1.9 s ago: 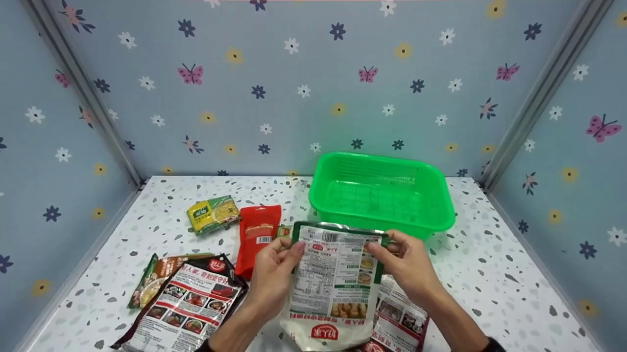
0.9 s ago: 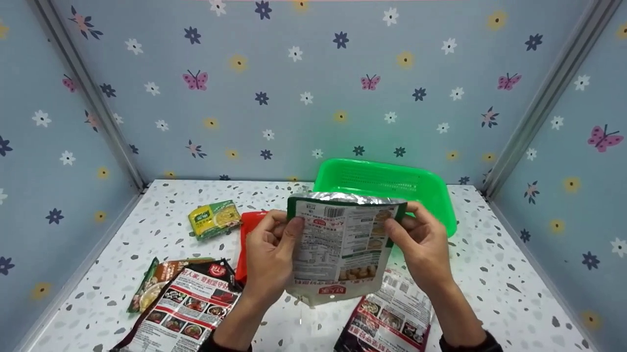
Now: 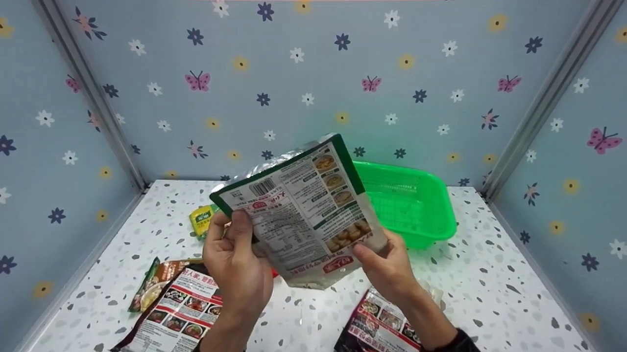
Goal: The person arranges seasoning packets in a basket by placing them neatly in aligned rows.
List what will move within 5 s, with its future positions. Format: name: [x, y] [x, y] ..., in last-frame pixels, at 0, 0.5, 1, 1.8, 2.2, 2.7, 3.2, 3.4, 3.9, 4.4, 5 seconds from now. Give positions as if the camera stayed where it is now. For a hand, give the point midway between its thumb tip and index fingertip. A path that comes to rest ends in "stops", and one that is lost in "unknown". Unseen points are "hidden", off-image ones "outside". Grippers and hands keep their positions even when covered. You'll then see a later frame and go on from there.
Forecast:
white and green mushroom soup pouch: [302, 215] [304, 216] [320, 204] [357, 217] [346, 240] [348, 265] [350, 271] [351, 272] [352, 272] [350, 268] [344, 228]
left hand: [238, 203] [241, 203] [259, 201] [233, 193] [274, 208] [324, 237] [334, 261] [330, 265] [325, 264] [321, 256] [304, 228]
right hand: [340, 230] [342, 224] [362, 213] [393, 213] [377, 233] [368, 249] [365, 255] [365, 255] [364, 255] [368, 234] [395, 205]

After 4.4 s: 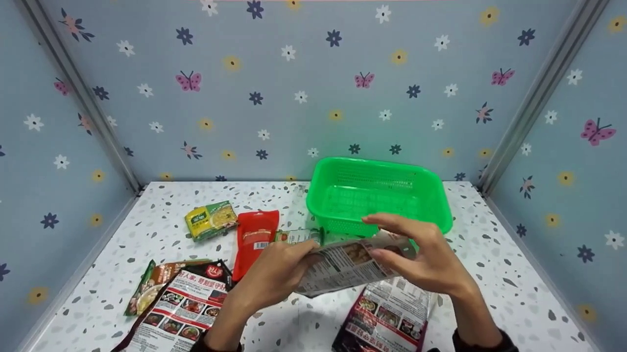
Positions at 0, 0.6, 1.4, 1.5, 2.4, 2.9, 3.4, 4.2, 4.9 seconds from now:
white and green mushroom soup pouch: [345, 266] [338, 226] [314, 198] [313, 196] [324, 202] [324, 202] [346, 183] [306, 200] [303, 204]
left hand: [316, 255] [298, 227] [283, 211] [284, 212] [294, 216] [293, 214] [279, 199] [313, 224] [293, 214]
right hand: [362, 232] [388, 202] [358, 223] [353, 227] [336, 240] [336, 237] [345, 220] [341, 218] [329, 227]

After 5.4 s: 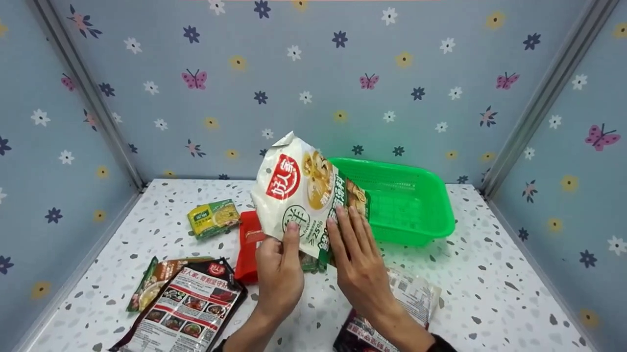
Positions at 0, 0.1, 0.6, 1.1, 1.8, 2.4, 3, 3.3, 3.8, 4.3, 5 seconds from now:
white and green mushroom soup pouch: [310, 198] [309, 195] [307, 211] [313, 223] [341, 251] [346, 260] [344, 263] [346, 262] [361, 255] [426, 218] [448, 203]
green plastic basket: [387, 200] [387, 200] [387, 200] [387, 200] [387, 200] [387, 200] [387, 200] [387, 200] [387, 200] [387, 200] [364, 196]
left hand: [295, 215] [295, 216] [286, 208] [281, 208] [306, 225] [312, 230] [310, 232] [311, 229] [313, 219] [326, 204] [339, 213]
right hand: [328, 228] [321, 231] [322, 232] [357, 210] [355, 235] [356, 234] [355, 238] [356, 237] [374, 227] [447, 194] [471, 181]

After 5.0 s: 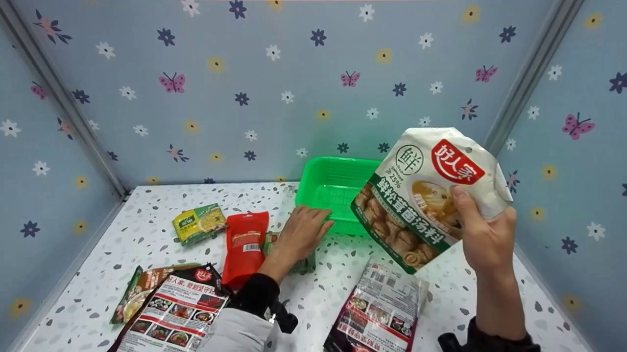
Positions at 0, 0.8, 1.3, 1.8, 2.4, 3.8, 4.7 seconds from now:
white and green mushroom soup pouch: [429, 198] [434, 188] [414, 168] [398, 174] [389, 186] [395, 184] [395, 183]
small green seasoning packet: [304, 262] [294, 272] [286, 276] [265, 275] stops
left hand: [326, 212] [316, 225] [309, 232] stops
right hand: [450, 175] [455, 167] [427, 148] [402, 161] [389, 175] [391, 173] [398, 163]

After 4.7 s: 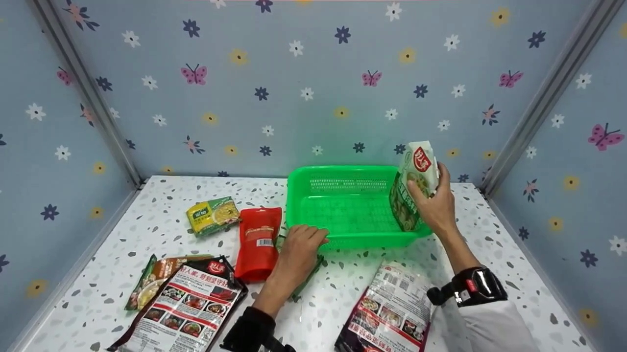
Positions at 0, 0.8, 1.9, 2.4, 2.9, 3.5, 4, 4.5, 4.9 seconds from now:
maroon and white seasoning pouch: [390, 310] [390, 310] [390, 310] [387, 313] [382, 311] [374, 290] [358, 255] [357, 245] [357, 243]
left hand: [322, 232] [322, 232] [370, 273] [371, 295] [367, 279] [357, 251] [336, 214] [330, 208] [327, 207]
right hand: [417, 166] [439, 187] [438, 279] [421, 289] [399, 288] [392, 256] [376, 218] [372, 209] [372, 207]

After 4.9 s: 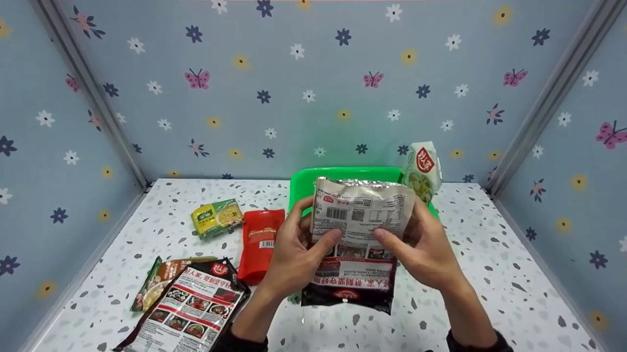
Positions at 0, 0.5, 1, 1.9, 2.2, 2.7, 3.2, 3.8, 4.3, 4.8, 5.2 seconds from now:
maroon and white seasoning pouch: [357, 244] [338, 222] [338, 221] [345, 231] [351, 254] [352, 258] [352, 258] [342, 232] [345, 201] [355, 203] [360, 205]
left hand: [327, 209] [303, 200] [301, 201] [298, 200] [323, 225] [331, 249] [330, 250] [312, 226] [307, 211] [320, 215] [323, 216]
right hand: [372, 209] [351, 225] [350, 230] [362, 237] [368, 257] [367, 257] [365, 259] [386, 209] [385, 196] [364, 209] [363, 208]

